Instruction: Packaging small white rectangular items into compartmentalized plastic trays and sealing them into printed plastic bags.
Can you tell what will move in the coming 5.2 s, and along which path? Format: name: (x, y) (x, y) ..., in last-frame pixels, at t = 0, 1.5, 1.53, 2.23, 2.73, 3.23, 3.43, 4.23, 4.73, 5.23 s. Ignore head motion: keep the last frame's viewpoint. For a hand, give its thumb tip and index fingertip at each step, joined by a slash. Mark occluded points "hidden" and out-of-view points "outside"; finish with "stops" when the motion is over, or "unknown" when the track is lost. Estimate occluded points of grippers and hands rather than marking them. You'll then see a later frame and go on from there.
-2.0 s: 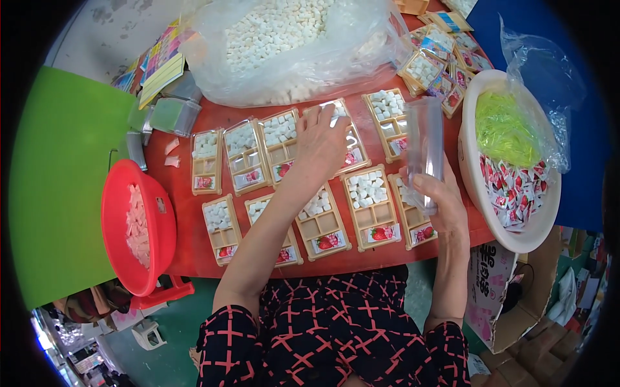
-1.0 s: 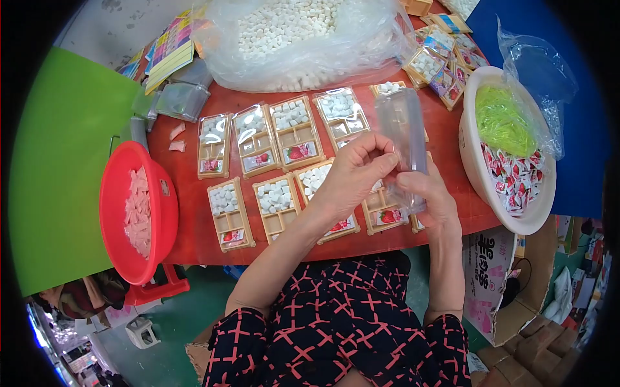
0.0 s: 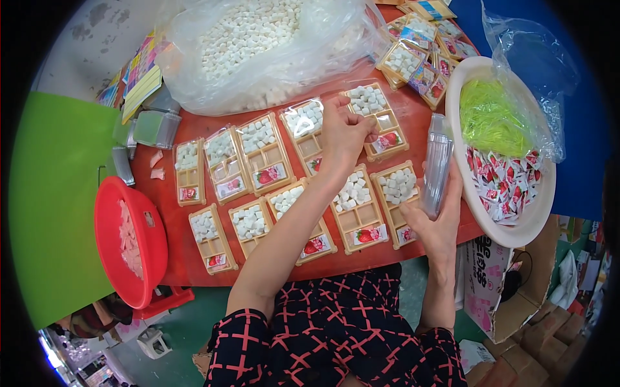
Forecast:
stack of clear plastic lids: (437, 166) (437, 187) (438, 189) (419, 218) (269, 257) (246, 251) (251, 233) (279, 221) (273, 220) (258, 199)
clear plastic lid: (366, 118) (379, 104) (380, 104) (379, 97) stops
clear plastic lid: hidden hidden hidden hidden hidden (226, 267) (221, 265) (212, 240) (217, 234) (212, 238)
left hand: (370, 120)/(350, 102) (394, 113)/(373, 82) (394, 113)/(373, 81) (337, 226)/(336, 219) (265, 272)/(266, 266) (236, 269)/(242, 270) (233, 263)/(232, 256) (210, 235)/(185, 225) (238, 226)/(201, 214) (244, 257)/(248, 250)
right hand: (405, 204)/(445, 152) (405, 237)/(439, 174) (406, 238)/(440, 176) (409, 265)/(414, 202) (268, 297)/(268, 234) (246, 280)/(251, 237) (244, 272)/(253, 218) (270, 261)/(285, 205) (269, 262)/(279, 204) (276, 228)/(278, 196)

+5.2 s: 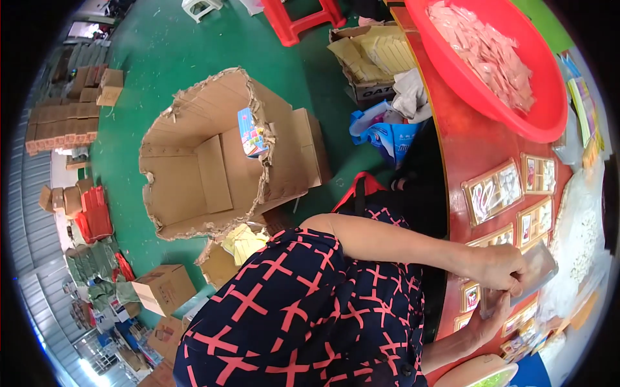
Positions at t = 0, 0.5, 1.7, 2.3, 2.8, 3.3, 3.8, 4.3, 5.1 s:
stack of clear plastic lids: (523, 277) (511, 290) (504, 322) (499, 329) (498, 322) (496, 316) (495, 320) (490, 339) (485, 349)
clear plastic lid: hidden (510, 285) (496, 272) (482, 249) (494, 251) stops
clear plastic lid: hidden hidden hidden hidden hidden hidden (502, 321) (495, 308) (485, 287)
left hand: (513, 292)/(511, 288) (504, 298)/(502, 300) (493, 273)/(509, 251) (479, 261)/(502, 255) (485, 277)/(512, 267) (496, 323)/(494, 320) (499, 323)/(496, 323) (494, 303)/(506, 284) (476, 289)/(494, 289)
right hand: (508, 297)/(514, 282) (489, 306)/(505, 279) (491, 318)/(509, 312) (488, 333)/(497, 316) (487, 327)/(501, 309) (480, 329)/(501, 302) (480, 335)/(497, 303) (483, 336)/(495, 330) (478, 352)/(487, 338)

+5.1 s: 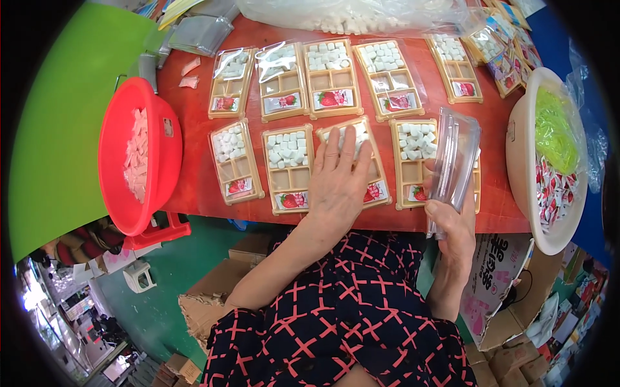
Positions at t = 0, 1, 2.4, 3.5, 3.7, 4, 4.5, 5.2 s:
stack of clear plastic lids: (452, 170) (408, 188) (492, 198) (450, 195) (450, 198) (451, 205) (444, 201) (491, 217)
clear plastic lid: hidden (399, 188) (416, 163) stops
clear plastic lid: hidden hidden hidden hidden (449, 202) (452, 209) (446, 203) (476, 204)
left hand: (361, 173)/(366, 145) (400, 197)/(403, 195) (413, 170)/(431, 143) (445, 215)/(444, 212) (444, 213)/(444, 211) (447, 217)/(446, 216) (451, 213)/(447, 210) (462, 217)/(461, 193)
right hand: (433, 203)/(447, 154) (397, 238)/(402, 165) (469, 221)/(486, 184) (426, 244)/(449, 175) (430, 253)/(441, 180) (444, 256)/(441, 185) (438, 254)/(439, 176) (467, 250)/(489, 195)

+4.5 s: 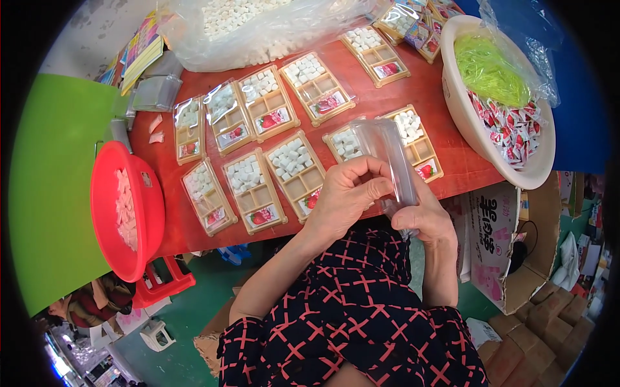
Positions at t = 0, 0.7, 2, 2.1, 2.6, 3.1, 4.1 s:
stack of clear plastic lids: (389, 172) (444, 171) (465, 177) (465, 174) (464, 174) (207, 89) (156, 88)
clear plastic lid: (380, 170) (417, 162) (415, 143) (416, 141) (421, 152) (407, 147) (358, 131)
tan compartment tray with white pieces: (415, 143) (415, 143) (414, 144) (416, 142) (421, 152) (407, 147) (358, 131)
left hand: (394, 179)/(392, 179) (413, 181)/(406, 160) (427, 162)/(419, 123) (430, 163)/(422, 122) (429, 151)/(424, 116) (201, 202)/(195, 196) (201, 219)/(199, 211)
right hand: (395, 221)/(383, 154) (427, 210)/(438, 153) (442, 204)/(475, 165) (443, 206)/(473, 165) (435, 208)/(468, 153) (227, 116)/(213, 54) (157, 98)/(150, 72)

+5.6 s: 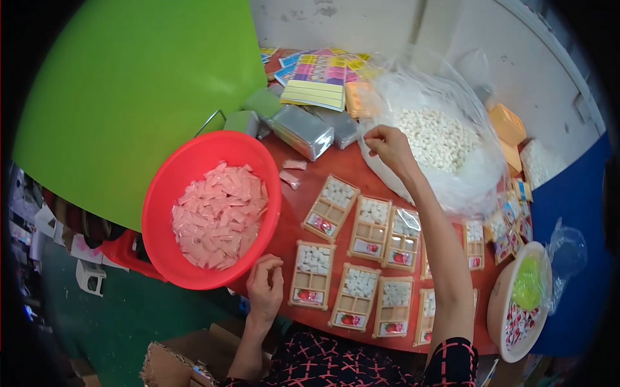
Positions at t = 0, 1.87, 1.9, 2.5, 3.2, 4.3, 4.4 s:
colorful sticker sheet with yellow backing: (322, 80) (361, 106) (364, 111) (351, 195) (389, 225) (382, 224) (384, 231)
purple label sticker: hidden (338, 116) (344, 122) (397, 190) hidden (424, 196) (426, 200)
left hand: (275, 267)/(277, 264) (299, 87)/(303, 68) (308, 92)/(311, 76) (376, 142)/(382, 149) (425, 177)/(425, 180) (421, 178)/(423, 176) (418, 185)/(420, 182)
right hand: (369, 142)/(369, 139) (394, 117)/(394, 74) (372, 113)/(368, 61) (407, 135)/(394, 118) (443, 174)/(439, 149) (437, 173)/(450, 154) (438, 179)/(454, 153)

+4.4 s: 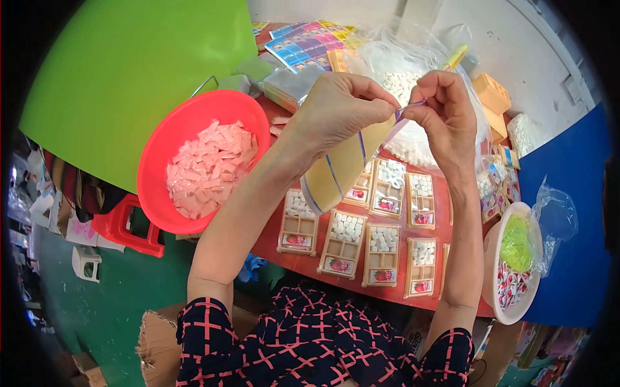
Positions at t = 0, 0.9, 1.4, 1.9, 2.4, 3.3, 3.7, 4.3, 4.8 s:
clear plastic lid: (453, 269) (453, 269) (453, 269) (453, 269) (450, 288) (452, 292) (452, 292) (445, 295) (442, 308)
tan compartment tray with white pieces: (453, 269) (453, 269) (453, 269) (453, 269) (450, 288) (452, 292) (452, 292) (445, 295) (442, 308)
colorful sticker sheet with yellow backing: (360, 150) (366, 159) (314, 76) (300, 71) (323, 84) stops
purple label sticker: (399, 126) (404, 143) (449, 261) (459, 322) (446, 357) (455, 326) (446, 308) (440, 301) (436, 314)
left hand: (389, 109)/(392, 110) (390, 106)/(391, 115) (290, 25)/(284, 30) (316, 48)/(307, 33) (435, 282)/(459, 266) (428, 311)/(445, 282) (436, 298)/(439, 275) (431, 293)/(436, 270) (430, 301)/(437, 281)
right hand: (409, 109)/(420, 84) (418, 110)/(406, 96) (525, 164)/(529, 155) (501, 327)/(491, 329) (490, 355)/(475, 352) (495, 336)/(478, 334) (461, 307)/(466, 312) (452, 299)/(460, 311) (445, 315)/(447, 328)

